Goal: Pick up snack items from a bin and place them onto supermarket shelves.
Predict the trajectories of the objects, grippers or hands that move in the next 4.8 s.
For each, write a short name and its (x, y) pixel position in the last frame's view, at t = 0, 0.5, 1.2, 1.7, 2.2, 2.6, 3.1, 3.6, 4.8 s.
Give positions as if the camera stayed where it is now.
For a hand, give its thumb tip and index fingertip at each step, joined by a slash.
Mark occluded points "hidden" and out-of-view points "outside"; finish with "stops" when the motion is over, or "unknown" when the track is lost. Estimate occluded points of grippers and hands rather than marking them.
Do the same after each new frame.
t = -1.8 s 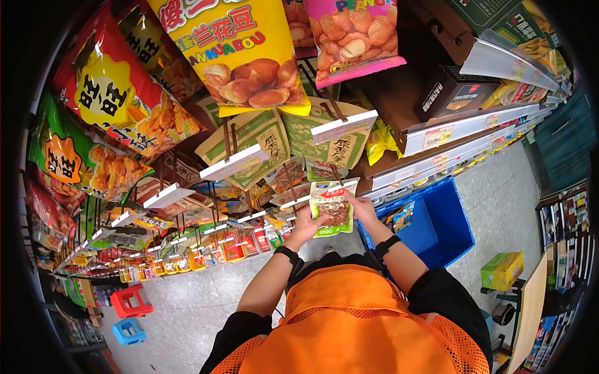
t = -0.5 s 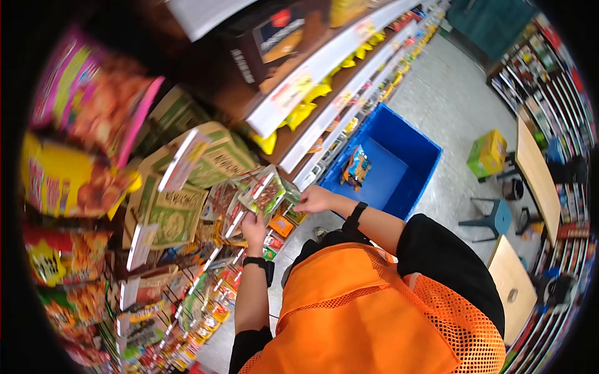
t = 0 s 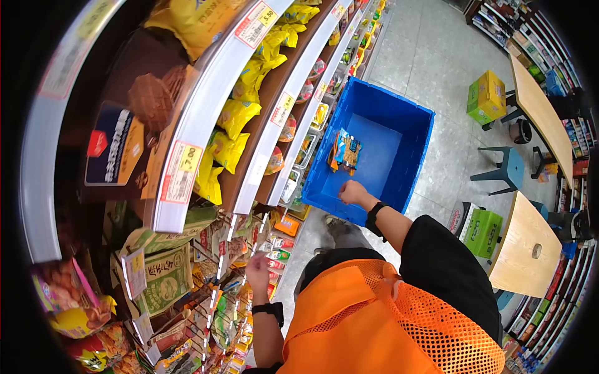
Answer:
blue peanut packet: (346, 151) (346, 151) (348, 143) (353, 143) (360, 171) (292, 308) (265, 368) (266, 373) (235, 300)
orange peanut packet: (334, 157) (334, 157) hidden hidden (353, 180) (270, 322) (244, 373) outside (252, 348)
left hand: (261, 256)/(262, 255) (312, 276)/(307, 273) (303, 278)/(300, 276) (302, 279)/(298, 276) (310, 255)/(302, 242) (302, 319)/(292, 293) (271, 367)/(264, 357) outside/(269, 372) (257, 354)/(258, 349)
right hand: (341, 193)/(341, 195) (345, 174)/(345, 163) (337, 152)/(336, 147) (345, 156)/(346, 158) (370, 175)/(367, 170) (283, 329)/(284, 326) outside/(222, 367) outside/(271, 367) (245, 294)/(245, 289)

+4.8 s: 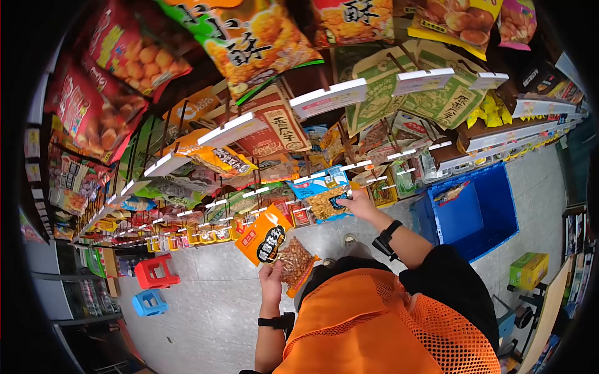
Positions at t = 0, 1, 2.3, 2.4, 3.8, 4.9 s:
blue peanut packet: (323, 194) (321, 187) (309, 166) stops
orange peanut packet: (276, 249) (271, 242) (279, 233) (276, 231) (267, 204) (270, 204)
left hand: (278, 260)/(282, 256) (273, 253)/(275, 248) (271, 241)/(272, 242) (267, 237)/(269, 239) (256, 208)/(258, 205) (260, 207)/(263, 205)
right hand: (337, 199)/(338, 197) (334, 195)/(334, 194) (335, 196)/(342, 185) (337, 197)/(345, 187) (349, 235)/(355, 231) (331, 229)/(336, 224)

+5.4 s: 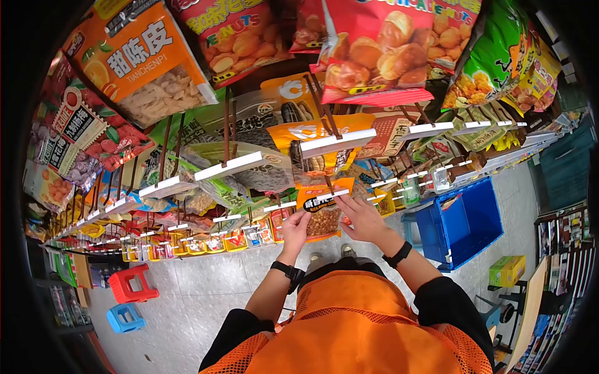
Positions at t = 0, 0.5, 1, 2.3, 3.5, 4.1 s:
orange peanut packet: (323, 208) (323, 209) (321, 208) (323, 183) stops
red peanut packet: (450, 202) (450, 202) (450, 202) (450, 202) (459, 200) (459, 212)
left hand: (309, 212)/(310, 212) (309, 211)/(310, 210) (308, 210)/(308, 210) (378, 252)/(372, 253) (440, 250)/(438, 257) (456, 242)/(450, 240)
right hand: (346, 221)/(338, 196) (348, 213)/(342, 198) (347, 209)/(347, 184) (416, 227)/(415, 224) (452, 206)/(452, 199) (461, 211)/(460, 211)

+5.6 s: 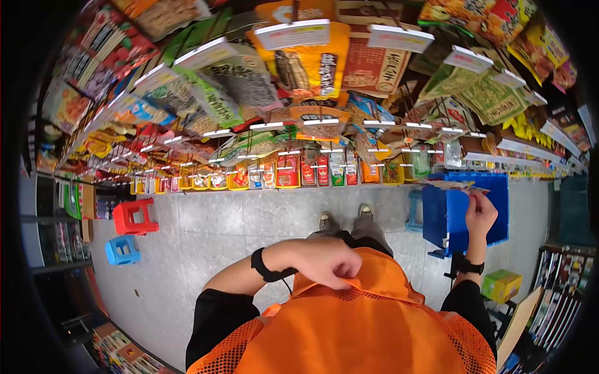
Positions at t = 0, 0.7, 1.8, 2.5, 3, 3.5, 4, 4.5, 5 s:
red peanut packet: (459, 187) (327, 205) (307, 192) (242, 191) (163, 204) (156, 199) (171, 192) (215, 172) (228, 158)
left hand: (345, 287)/(338, 278) (332, 205)/(332, 191) (307, 202)/(309, 193) (240, 196)/(240, 190) (167, 208)/(166, 201) (162, 204)/(161, 199) (169, 193)/(174, 189) (210, 171)/(213, 167) (218, 161)/(220, 158)
right hand: (477, 192)/(476, 188) (355, 177)/(354, 165) (324, 200)/(330, 196) (263, 197)/(265, 191) (184, 209)/(190, 203) (170, 205)/(177, 199) (187, 193)/(193, 190) (230, 174)/(238, 174) (242, 164)/(250, 163)

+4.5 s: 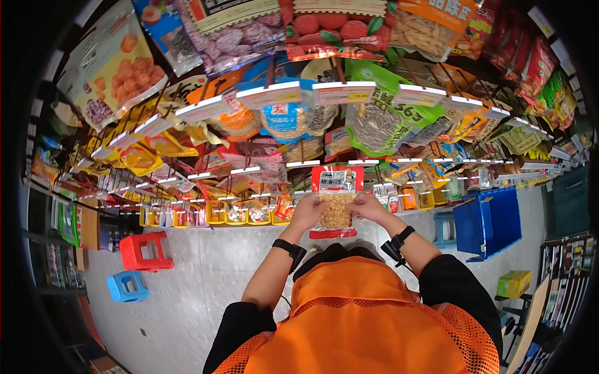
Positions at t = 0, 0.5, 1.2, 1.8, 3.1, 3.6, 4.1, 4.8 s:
red peanut packet: (336, 201) (352, 188) (353, 185) (350, 186) (346, 165) stops
left hand: (328, 200)/(325, 196) (340, 189)/(338, 187) (343, 182)/(342, 180) (340, 185)/(338, 184) (345, 241)/(339, 236) (416, 235)/(411, 230) (386, 236)/(383, 237) (452, 214)/(449, 213)
right hand: (346, 204)/(352, 204) (361, 194)/(367, 193) (364, 185)/(370, 185) (365, 163)/(364, 161) (400, 222)/(402, 219) (457, 269)/(454, 271) (438, 309)/(436, 313) (490, 219)/(488, 216)

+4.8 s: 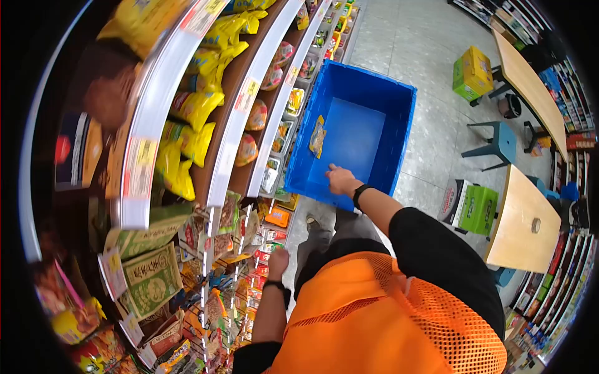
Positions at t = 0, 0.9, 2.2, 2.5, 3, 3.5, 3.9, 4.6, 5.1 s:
yellow peanut packet: (317, 137) (323, 127) (263, 370) (260, 373) (236, 364) (225, 360) (223, 360) (220, 356) (210, 347)
left hand: (287, 252)/(285, 253) (287, 262)/(284, 261) outside outside outside (226, 372)/(225, 371) (225, 371)/(222, 369) (220, 368)/(219, 367) (213, 363)/(213, 362)
right hand: (332, 184)/(327, 176) (315, 149)/(319, 137) outside outside/(248, 373) (232, 369)/(234, 365) (225, 369)/(225, 363) (222, 369)/(221, 364) (217, 363)/(215, 358) (212, 351)/(208, 345)

